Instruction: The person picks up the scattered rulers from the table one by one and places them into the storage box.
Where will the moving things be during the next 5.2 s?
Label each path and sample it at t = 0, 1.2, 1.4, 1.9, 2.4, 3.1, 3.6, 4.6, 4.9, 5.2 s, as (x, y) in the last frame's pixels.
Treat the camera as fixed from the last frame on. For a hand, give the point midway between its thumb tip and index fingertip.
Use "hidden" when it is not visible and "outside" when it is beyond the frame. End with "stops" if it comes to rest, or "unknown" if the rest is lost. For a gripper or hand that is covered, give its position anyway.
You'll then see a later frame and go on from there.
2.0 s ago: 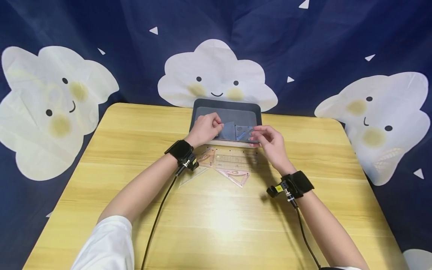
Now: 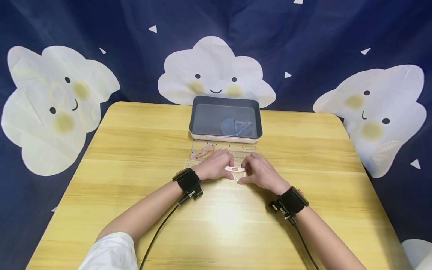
pink triangle ruler: (235, 173) (236, 167) (235, 164) (232, 153) (228, 146) (220, 126) (217, 122) (213, 126) stops
left hand: (232, 174) (232, 169) (231, 167) (227, 154) (221, 149) (214, 130) (210, 123) (207, 127) stops
right hand: (241, 177) (241, 170) (240, 167) (238, 150) (234, 144) (226, 123) (224, 117) (219, 120) (219, 122) (219, 125)

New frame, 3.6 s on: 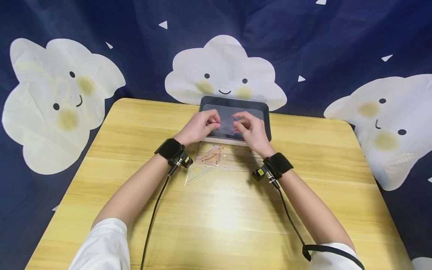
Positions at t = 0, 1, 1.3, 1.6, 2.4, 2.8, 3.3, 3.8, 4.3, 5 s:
pink triangle ruler: (227, 126) (222, 129) (222, 131) stops
left hand: (219, 125) (215, 129) (214, 130) (214, 131) (212, 122) (212, 129) (213, 139) (203, 163) (196, 170) (194, 178)
right hand: (234, 120) (227, 122) (227, 124) (226, 127) (233, 124) (238, 132) (235, 144) (215, 158) (203, 165) (201, 173)

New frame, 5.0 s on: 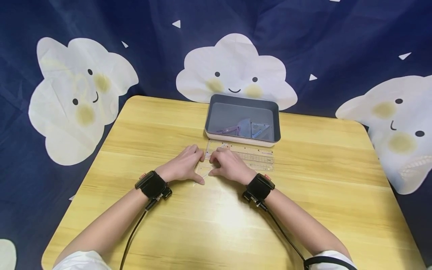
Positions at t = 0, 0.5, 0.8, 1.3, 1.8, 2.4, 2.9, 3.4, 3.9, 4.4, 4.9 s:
clear triangle ruler: (204, 173) (205, 171) (204, 172) (204, 171) (210, 165) (223, 155) (230, 149) (229, 133) (228, 128) (226, 121) (223, 120)
left hand: (203, 174) (203, 175) (205, 169) (206, 165) (213, 160) (222, 152) (227, 145) (228, 130) (225, 123) (225, 114) (222, 115)
right hand: (210, 170) (211, 171) (211, 174) (211, 174) (217, 170) (230, 160) (236, 151) (238, 136) (236, 129) (235, 119) (232, 119)

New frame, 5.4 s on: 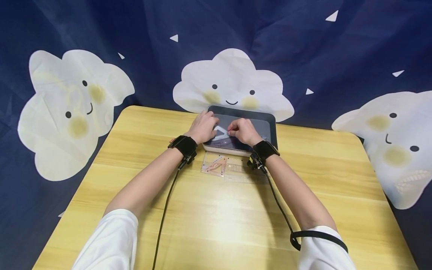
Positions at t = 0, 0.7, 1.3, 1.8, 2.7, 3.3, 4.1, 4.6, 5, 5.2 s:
clear straight ruler: (242, 179) (242, 179) (242, 179) (242, 179) (242, 179) (257, 189) (258, 189) (260, 189) (259, 188) (255, 185)
left hand: (217, 128) (216, 129) (220, 138) (230, 148) (240, 179) (239, 180) (240, 180) (241, 182) (240, 181) (238, 177)
right hand: (228, 132) (229, 132) (237, 141) (246, 155) (258, 181) (261, 184) stops

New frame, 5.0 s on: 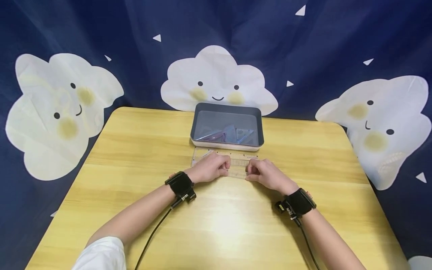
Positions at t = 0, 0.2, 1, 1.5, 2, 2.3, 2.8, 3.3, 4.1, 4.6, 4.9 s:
clear straight ruler: (237, 173) (235, 170) (223, 141) (219, 133) (217, 127) (216, 125) (216, 124) (215, 126) (215, 126) (220, 131) (220, 131)
left hand: (228, 173) (225, 169) (215, 142) (209, 132) (208, 126) (207, 123) (206, 120) (207, 120) (207, 117) (212, 126) (218, 134)
right hand: (248, 177) (247, 174) (235, 144) (229, 137) (226, 131) (225, 129) (223, 129) (222, 129) (222, 126) (229, 132) (234, 138)

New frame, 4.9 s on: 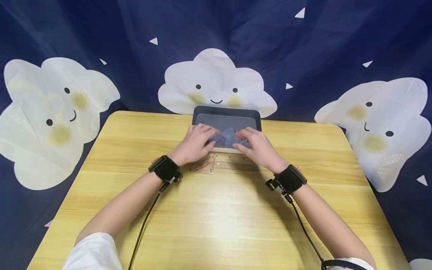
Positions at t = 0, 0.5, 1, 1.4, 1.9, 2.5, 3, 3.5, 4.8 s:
clear straight ruler: (232, 166) (232, 166) (232, 166) (239, 172) (240, 171) (232, 160) (226, 143) (224, 138) (222, 126)
left hand: (217, 138) (232, 164) (230, 170) (229, 173) (230, 170) (222, 155) (216, 135) (213, 129) (210, 122)
right hand: (233, 141) (248, 166) (249, 170) (251, 175) (252, 175) (244, 167) (236, 152) (234, 146) (231, 131)

